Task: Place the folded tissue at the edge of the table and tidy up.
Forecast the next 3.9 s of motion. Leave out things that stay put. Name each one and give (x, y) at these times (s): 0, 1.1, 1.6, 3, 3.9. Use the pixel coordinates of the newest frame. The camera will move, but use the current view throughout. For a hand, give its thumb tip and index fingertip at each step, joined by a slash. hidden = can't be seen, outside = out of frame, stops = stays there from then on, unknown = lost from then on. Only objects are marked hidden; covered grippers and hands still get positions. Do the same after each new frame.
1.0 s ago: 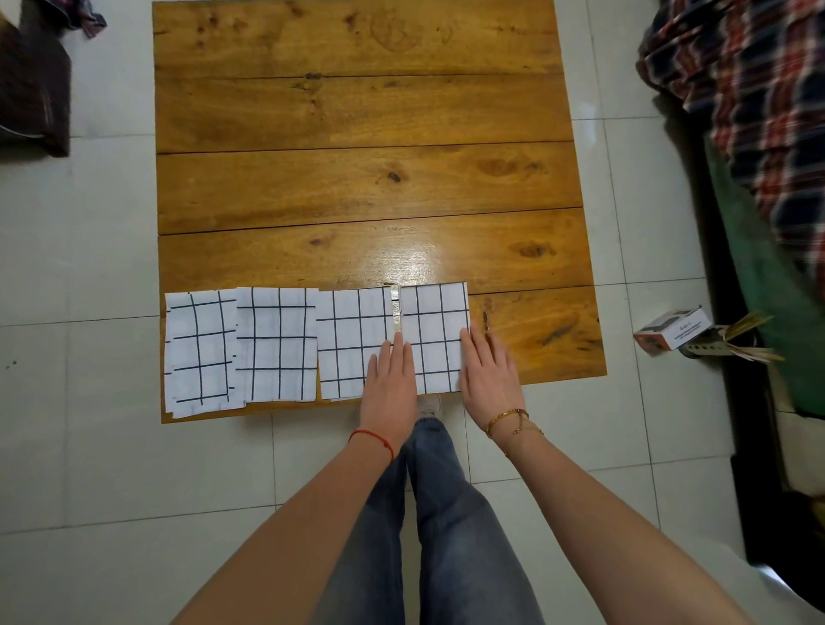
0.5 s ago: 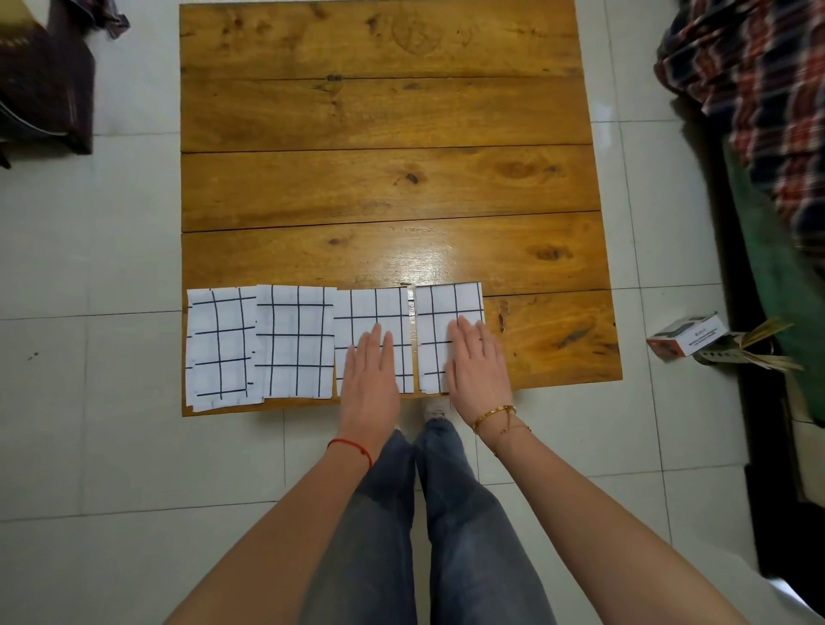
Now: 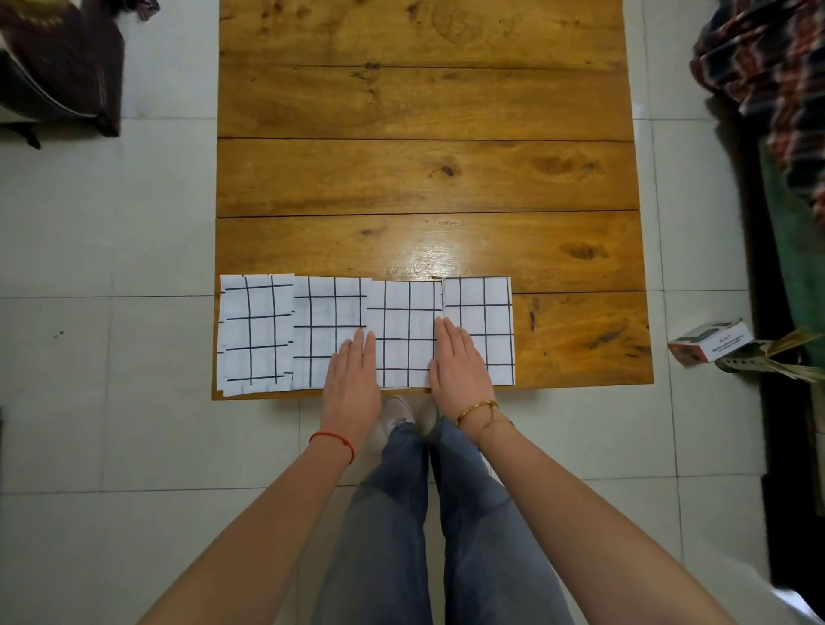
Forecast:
left hand: (365, 372)/(365, 324) (296, 374)/(291, 330) (228, 359)/(216, 327) (353, 363)/(354, 316) (425, 375)/(426, 327)
right hand: (434, 360)/(441, 321) (366, 369)/(366, 332) (351, 341)/(355, 314) (442, 357)/(449, 332) (506, 353)/(509, 330)

